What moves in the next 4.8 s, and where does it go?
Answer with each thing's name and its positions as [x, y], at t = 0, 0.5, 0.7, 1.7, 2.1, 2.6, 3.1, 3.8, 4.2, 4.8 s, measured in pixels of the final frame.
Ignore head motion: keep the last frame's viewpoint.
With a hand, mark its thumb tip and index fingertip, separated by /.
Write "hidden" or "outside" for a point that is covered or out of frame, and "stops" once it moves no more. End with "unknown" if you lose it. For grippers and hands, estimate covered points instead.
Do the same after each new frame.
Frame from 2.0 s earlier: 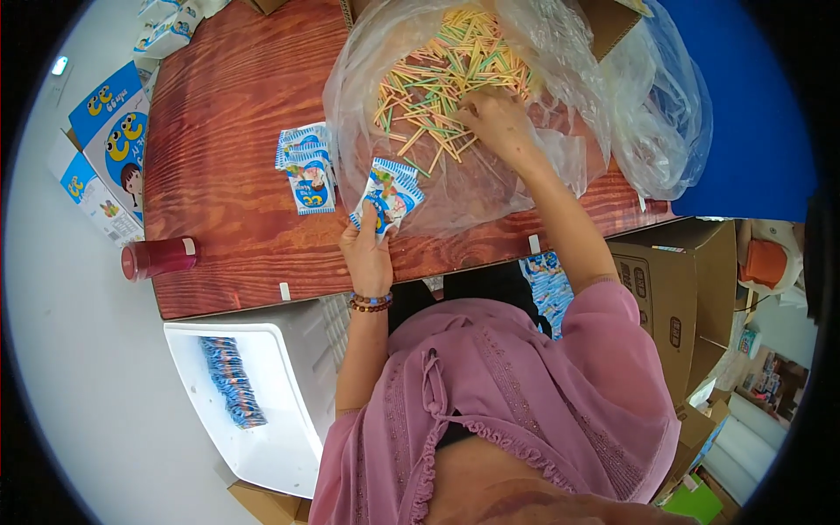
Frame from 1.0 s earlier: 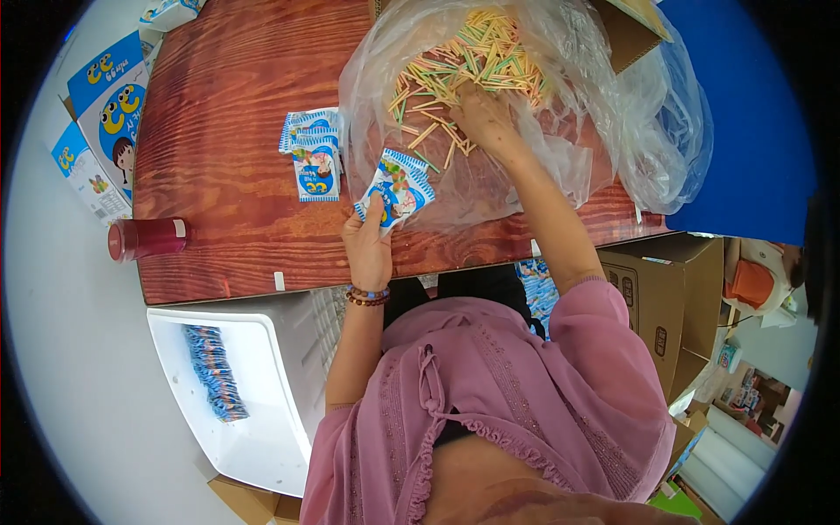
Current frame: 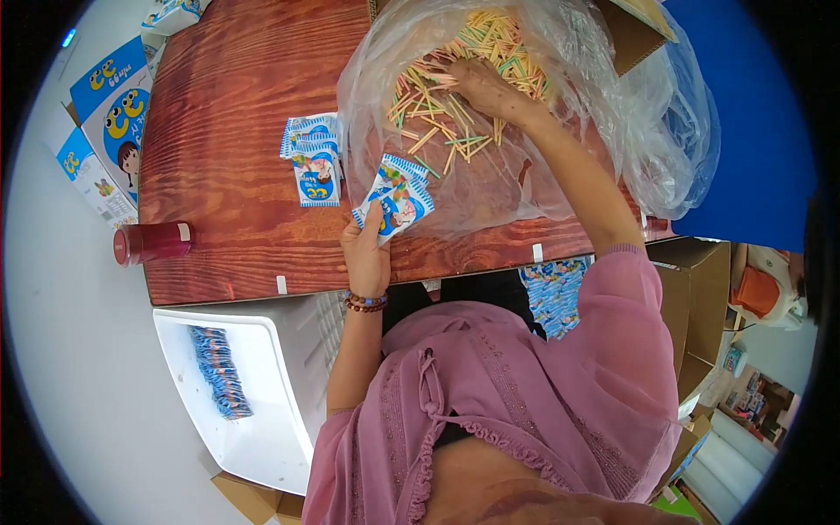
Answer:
blue and white candy packet: [395, 209] [391, 209] [394, 208] [393, 208] [393, 210] [415, 179] [414, 179] [391, 183] [390, 190] [390, 190]
bunch of colorful candy sticks: hidden [482, 60] [480, 82] [476, 106] [474, 110] [492, 123] [475, 146] [407, 167] stops
left hand: [371, 206]/[382, 200] [373, 207]/[381, 201] [374, 206]/[382, 200] [372, 208]/[380, 200] [371, 207]/[379, 199] [390, 178]/[403, 173] [392, 176]/[405, 168] [367, 185]/[384, 170] [361, 195]/[379, 181] [365, 194]/[381, 179]
right hand: [464, 86]/[457, 75] [472, 73]/[466, 65] [468, 95]/[466, 82] [469, 111]/[469, 104] [471, 111]/[473, 107] [506, 112]/[489, 100] [482, 138]/[473, 128] [470, 136]/[457, 116] [462, 145]/[459, 138] [460, 136]/[457, 127]

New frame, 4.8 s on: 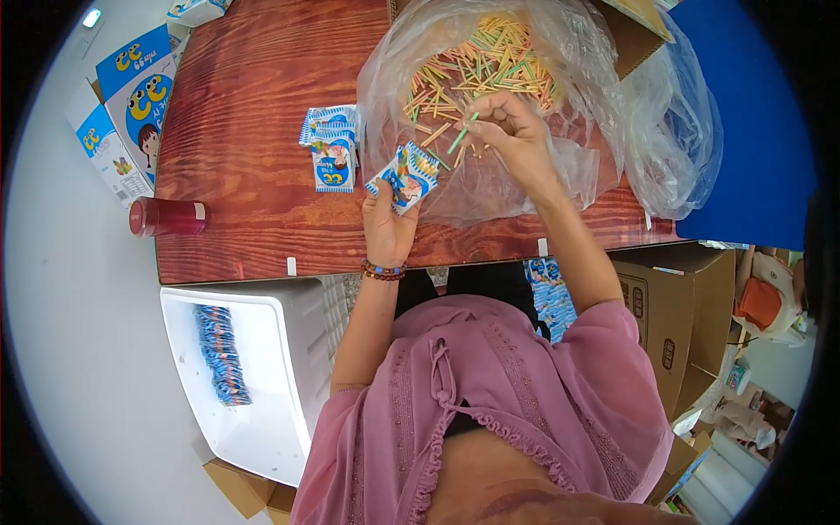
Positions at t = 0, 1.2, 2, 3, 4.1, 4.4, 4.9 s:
blue and white candy packet: [403, 179] [361, 191] [332, 171] stops
blue and white candy packet: hidden [397, 202] [399, 188] [394, 184] [416, 180] [418, 186] [417, 190]
left hand: [379, 181]/[395, 168] [351, 196]/[353, 180] [380, 199]/[359, 190] [389, 183]/[389, 175] [390, 178]/[403, 175] [393, 183]/[406, 183] [392, 185]/[404, 182]
right hand: [471, 127]/[468, 118] [381, 179]/[377, 178] [396, 150]/[397, 140] [422, 176]/[414, 170] [458, 176]/[444, 166] [522, 84]/[521, 80] [540, 74]/[525, 58]

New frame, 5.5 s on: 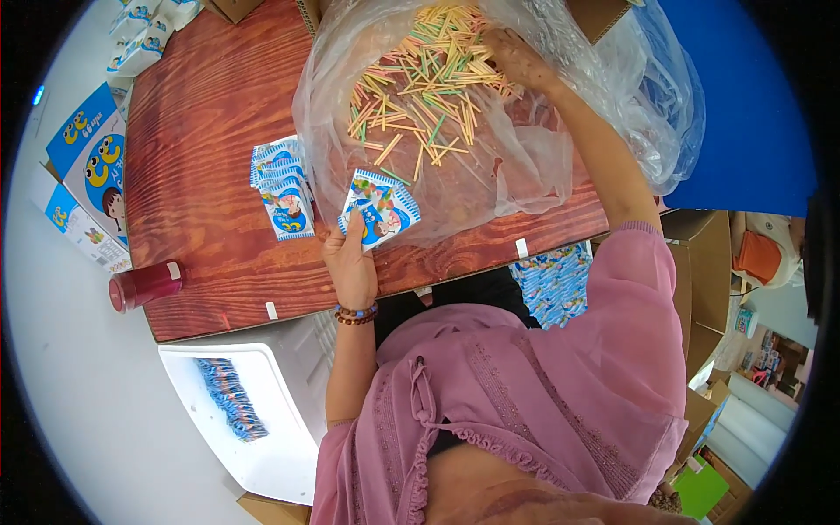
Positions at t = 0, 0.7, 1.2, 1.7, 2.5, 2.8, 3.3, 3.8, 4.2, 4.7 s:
blue and white candy packet: [382, 214] [386, 212] [386, 209] [388, 209] [375, 204] [377, 188] [368, 192] [328, 206] [321, 202] [319, 211]
bunch of colorful candy sticks: hidden [444, 66] [435, 92] [436, 109] [461, 98] [437, 122] [404, 158] [327, 201] hidden hidden
left hand: [355, 212]/[366, 206] [357, 211]/[367, 206] [357, 210]/[366, 203] [358, 208]/[367, 201] [344, 208]/[357, 203] [341, 196]/[359, 192] [336, 200]/[351, 192] [296, 227]/[307, 189] [289, 219]/[299, 186] [285, 225]/[300, 195]
right hand: [501, 55]/[491, 42] [428, 82]/[418, 75] [424, 109]/[419, 104] [424, 118]/[421, 110] [461, 81]/[441, 82] [447, 95]/[412, 89] [409, 149]/[381, 134] [321, 219]/[292, 161] [298, 210]/[271, 153] [291, 187]/[264, 159]

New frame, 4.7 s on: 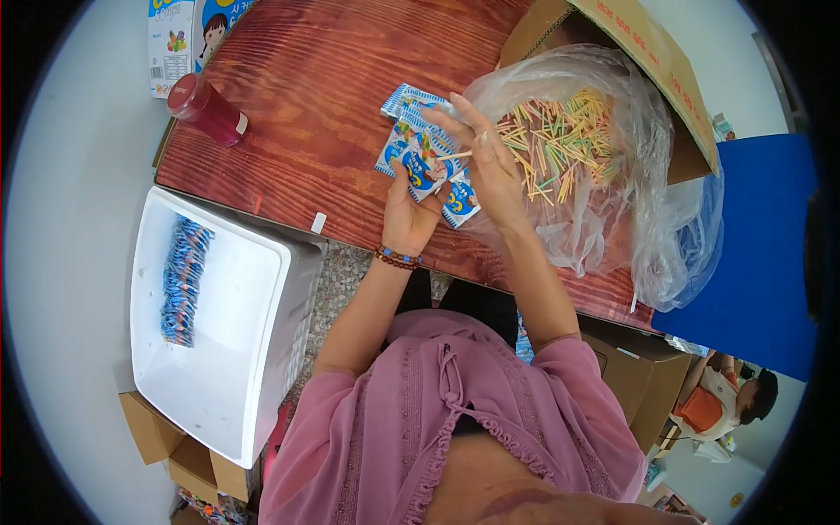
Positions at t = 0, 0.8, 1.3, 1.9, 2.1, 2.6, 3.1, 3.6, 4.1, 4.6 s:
blue and white candy packet: [424, 171] [429, 178] [422, 168] [393, 163] stops
blue and white candy packet: [459, 199] [459, 199] [459, 199] [459, 199] [459, 199] [470, 192] [480, 191] [491, 193] [503, 187] [500, 195]
left hand: [393, 161]/[419, 147] [402, 165]/[425, 155] [387, 158]/[411, 150] [341, 173]/[360, 155] [324, 177]/[325, 161] [425, 201]/[408, 184] [434, 196]/[426, 193] [440, 183]/[435, 177] [456, 179]/[457, 174] [448, 182]/[452, 181]
right hand: [487, 134]/[455, 98] [494, 149]/[456, 105] [450, 155]/[432, 136] [430, 166]/[430, 160] [415, 173]/[420, 175] [477, 159]/[478, 153] [489, 175]/[491, 161] [497, 178]/[490, 175] [490, 192]/[484, 181] [497, 193]/[491, 187]

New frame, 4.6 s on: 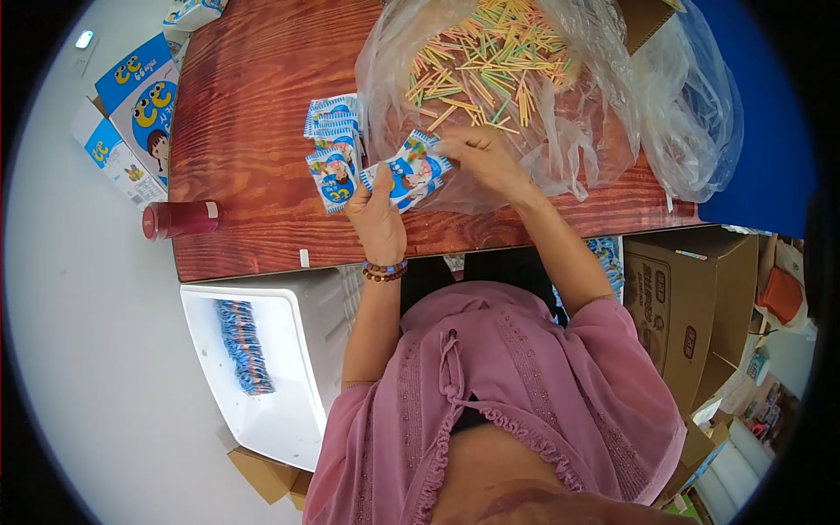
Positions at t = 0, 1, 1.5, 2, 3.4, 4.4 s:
blue and white candy packet: [407, 172] [423, 167] [426, 171] [428, 175] [432, 178] [417, 161]
bunch of colorful candy sticks: hidden hidden hidden hidden [498, 75] [477, 111]
left hand: [383, 171]/[387, 168] [396, 175]/[405, 169] [398, 176]/[407, 170] [400, 177]/[406, 170] [402, 175]/[408, 168] [390, 167]/[407, 163]
right hand: [438, 156]/[431, 153] [532, 71]/[541, 59] [536, 65]/[534, 55] [516, 47]/[507, 42] [487, 80]/[484, 77] [484, 104]/[451, 87]

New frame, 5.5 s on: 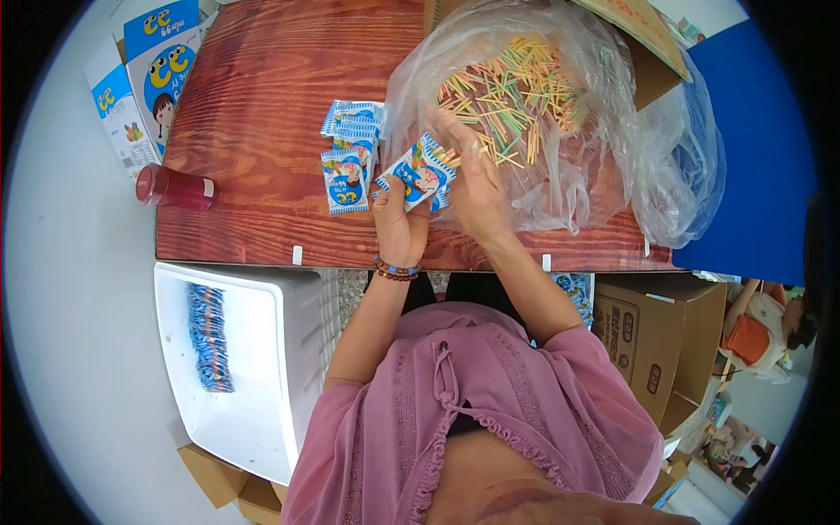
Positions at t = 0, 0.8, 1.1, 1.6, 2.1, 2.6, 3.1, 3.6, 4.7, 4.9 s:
blue and white candy packet: [417, 173] [387, 169] [376, 169] [351, 186] [342, 186] stops
blue and white candy packet: [440, 199] [440, 199] [440, 199] [440, 199] [402, 199] [416, 191] [440, 182] [458, 175] [462, 183] [464, 184]
left hand: [388, 175]/[409, 160] [360, 177]/[377, 155] [351, 180]/[366, 157] [324, 203]/[319, 192] [386, 211]/[361, 196] [396, 210]/[384, 210] [408, 183]/[411, 177] [408, 178]/[417, 175] [416, 187]/[422, 181] [417, 187]/[422, 181]
right hand: [464, 143]/[442, 114] [488, 130]/[447, 106] [388, 175]/[386, 160] [365, 166]/[366, 175] [428, 180]/[433, 169] [431, 185]/[431, 170] [451, 178]/[444, 175] [465, 206]/[460, 192] [573, 117]/[564, 103] [571, 115]/[564, 103]

